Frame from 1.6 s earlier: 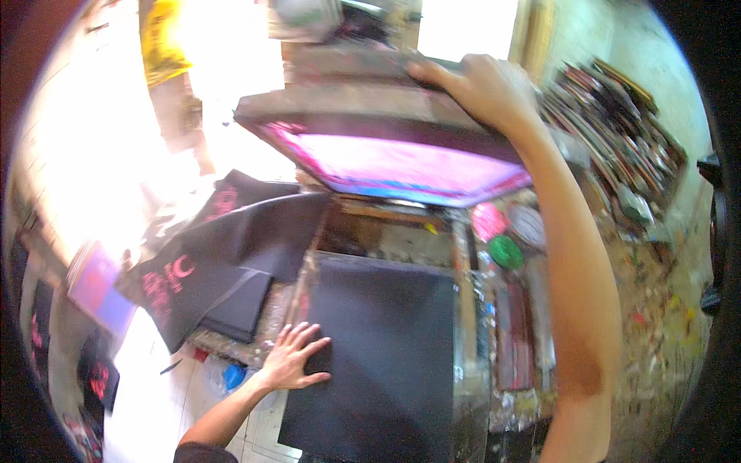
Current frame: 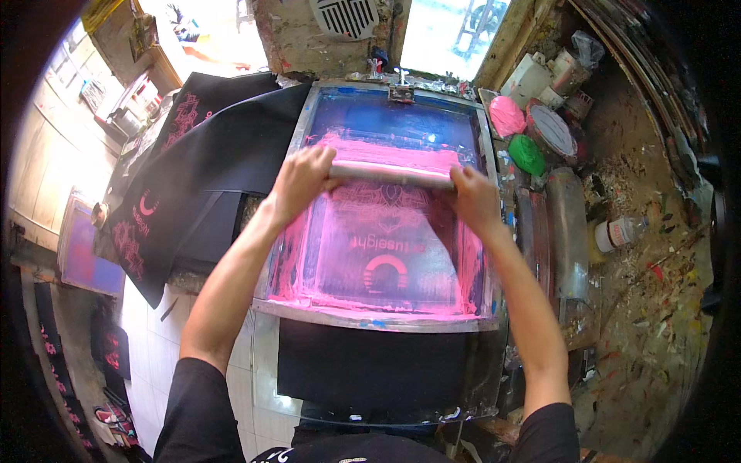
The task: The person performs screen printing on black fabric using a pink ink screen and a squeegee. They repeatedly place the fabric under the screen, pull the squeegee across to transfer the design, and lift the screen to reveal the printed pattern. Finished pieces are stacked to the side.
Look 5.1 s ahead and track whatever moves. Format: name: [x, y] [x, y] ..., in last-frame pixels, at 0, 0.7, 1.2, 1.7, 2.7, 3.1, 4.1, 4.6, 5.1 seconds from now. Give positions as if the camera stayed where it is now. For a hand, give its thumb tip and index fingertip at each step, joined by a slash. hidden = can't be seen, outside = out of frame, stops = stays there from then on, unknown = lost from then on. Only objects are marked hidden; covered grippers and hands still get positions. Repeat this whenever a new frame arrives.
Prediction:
hinged printing screen with pink ink: [384, 206] [384, 206] [384, 206] [385, 192] [435, 2] outside outside outside [396, 1]
ink-stained squeegee: [391, 177] [397, 150] [387, 277] [373, 300] hidden hidden hidden hidden hidden
black fabric sheet (first): [376, 365] [376, 365] [376, 365] [376, 365] [369, 279] [373, 268] [377, 243] stops
left hand: [341, 179]/[328, 157] [349, 155]/[334, 136] [330, 285]/[307, 266] [308, 317]/[253, 263] [292, 235]/[273, 212] [301, 232]/[280, 211] [305, 244]/[280, 218] [309, 245]/[283, 218] [311, 241]/[286, 214]
right hand: [445, 186]/[457, 176] [450, 161]/[456, 153] [467, 300]/[467, 286] [412, 319]/[440, 297] unknown

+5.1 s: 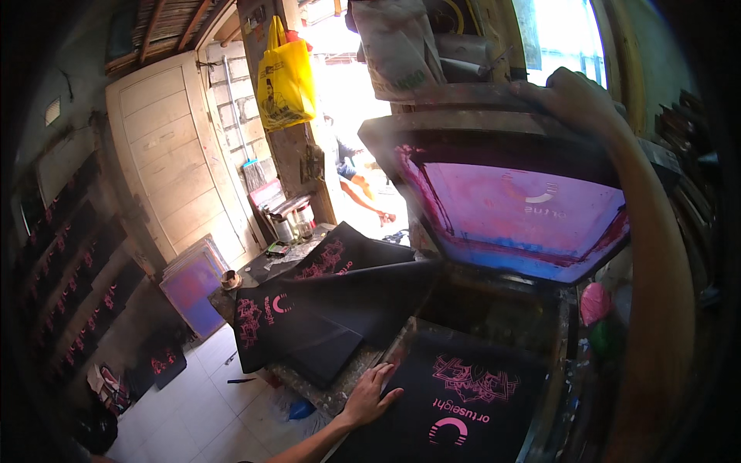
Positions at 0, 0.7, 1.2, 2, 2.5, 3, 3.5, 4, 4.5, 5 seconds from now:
hinged printing screen with pink ink: [509, 203] [513, 183] [515, 180] [518, 184] [520, 172] [524, 176] [514, 183] [515, 182] [519, 181] [518, 175]
ink-stained squeegee: [492, 95] [484, 72] [496, 69] stops
right hand: [515, 89]/[554, 103] [512, 68]/[553, 83] [513, 67]/[555, 70] [516, 65]/[552, 82] [515, 64]/[558, 63] [531, 63]/[571, 62] [518, 68]/[551, 86] [515, 68]/[551, 85] [513, 67]/[558, 86] [511, 71]/[549, 67]

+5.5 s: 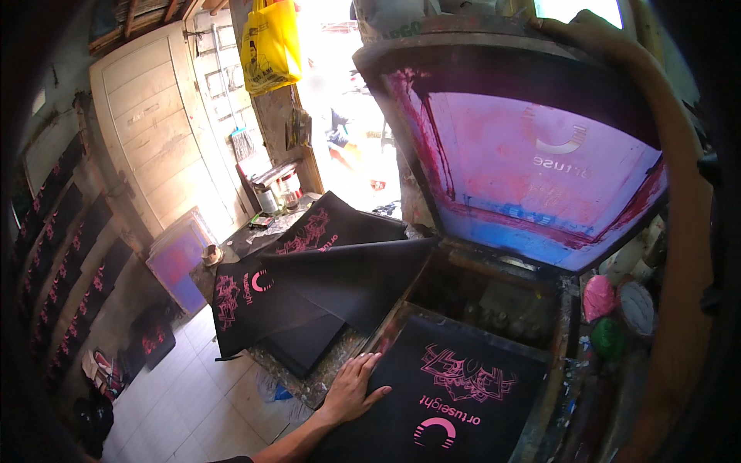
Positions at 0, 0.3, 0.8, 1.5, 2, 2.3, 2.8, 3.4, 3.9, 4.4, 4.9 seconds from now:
ink-stained squeegee: [504, 25] [498, 27] [501, 24] [506, 40] [506, 24] [506, 26] [505, 28] [504, 37] [510, 36] [507, 51] [517, 36]
black fabric sheet with pink print: [326, 225] [326, 225] [326, 225] [326, 225] [326, 225] [326, 225] [326, 225] [326, 225] [326, 225] [326, 225] [339, 280]
left hand: [391, 390]/[376, 353] [390, 389]/[376, 353] [389, 389]/[375, 354] [393, 386]/[379, 352] [390, 389]/[378, 355] [388, 392]/[376, 358] [392, 388]/[379, 354] [391, 386]/[377, 355] [391, 385]/[378, 358] [340, 348]/[336, 336] [270, 295]/[247, 289]
right hand: [535, 22]/[579, 48] [537, 23]/[579, 50] [533, 19]/[579, 40] [536, 37]/[584, 75] [531, 18]/[569, 43] [542, 18]/[585, 37] [542, 26]/[581, 54] [536, 30]/[573, 56] [537, 33]/[577, 63] [562, 49]/[592, 71] [552, 30]/[579, 49]

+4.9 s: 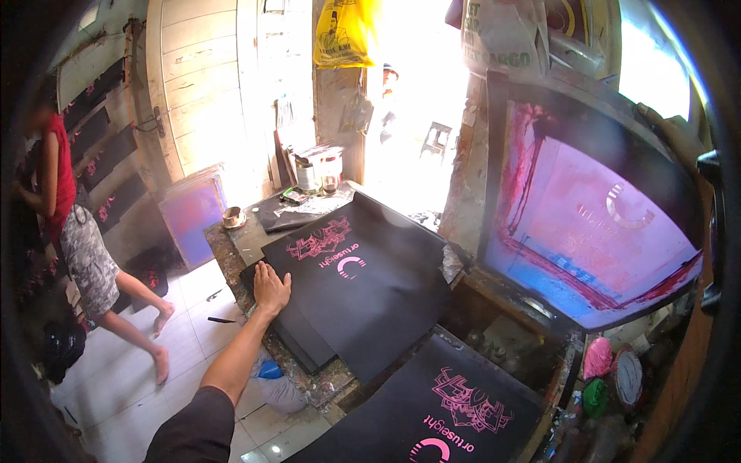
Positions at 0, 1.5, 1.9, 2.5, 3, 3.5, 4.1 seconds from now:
hinged printing screen with pink ink: [585, 214] [586, 235] [591, 223] [583, 205] [589, 234] [591, 229] [580, 215]
ink-stained squeegee: [608, 101] [610, 119] [607, 106] [605, 88] [609, 124] [608, 121] [604, 94]
black fabric sheet with pink print: [361, 278] [279, 267] stops
left hand: [288, 275]/[264, 263] [365, 346]/[363, 325] [412, 363]/[411, 338] [408, 362]/[408, 342] [408, 356]/[410, 337] [392, 390]/[401, 359] [387, 393]/[400, 363]
right hand: [641, 109]/[654, 132] [648, 148]/[646, 136] [652, 127]/[637, 109] [633, 98]/[638, 108] [634, 130]/[657, 172] [641, 129]/[661, 149] [634, 103]/[636, 112]

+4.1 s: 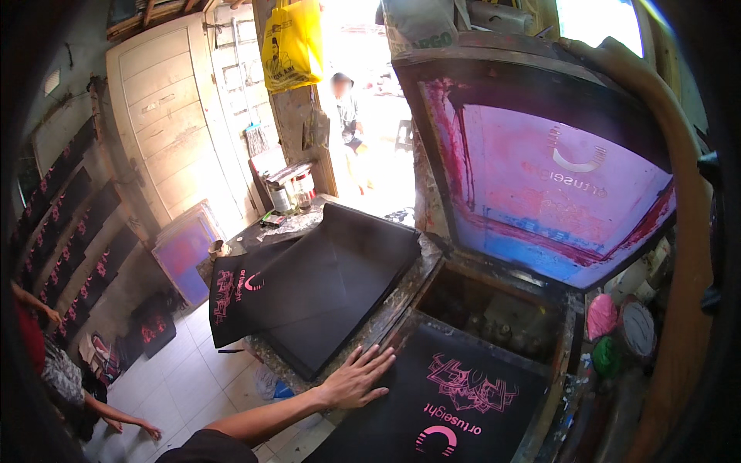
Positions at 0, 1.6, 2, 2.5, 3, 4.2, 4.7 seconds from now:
black fabric sheet (first): [446, 414] [446, 414] [446, 414] [438, 418] [347, 328] [276, 276] [276, 276]
left hand: [387, 388]/[394, 357] [389, 387]/[392, 354] [388, 388]/[391, 355] [389, 383]/[396, 371] [290, 252]/[294, 243] [351, 314]/[344, 314] [318, 300]/[322, 308]
right hand: [570, 48]/[577, 58] [575, 52]/[591, 59] [561, 42]/[594, 64] [552, 45]/[592, 79] [547, 43]/[574, 56] unknown

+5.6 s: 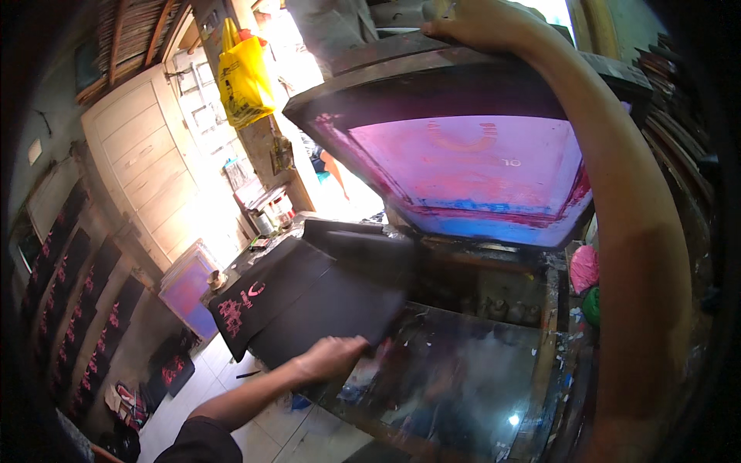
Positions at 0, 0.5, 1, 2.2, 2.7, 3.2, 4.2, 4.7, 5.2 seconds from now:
hinged printing screen with pink ink: [457, 156] [465, 168] [466, 163] [470, 180] hidden hidden [473, 175] [466, 177] [454, 328]
ink-stained squeegee: [423, 46] [416, 55] [421, 48] hidden hidden hidden [441, 82] [422, 82] [432, 355]
black fabric sheet (second): [336, 295] [414, 397] [419, 395] [415, 408] [420, 422] [420, 427] [422, 420] [423, 413] outside
left hand: [353, 358]/[361, 347] [438, 453]/[445, 439] [353, 414]/[336, 395] [352, 390]/[359, 368] [339, 384]/[348, 365] [336, 401]/[345, 378] [469, 364]/[470, 332] [470, 366]/[473, 333] [338, 388]/[338, 364]
right hand: [433, 27]/[473, 25] [431, 39]/[495, 51] [435, 30]/[488, 43] [432, 44]/[502, 49] unknown

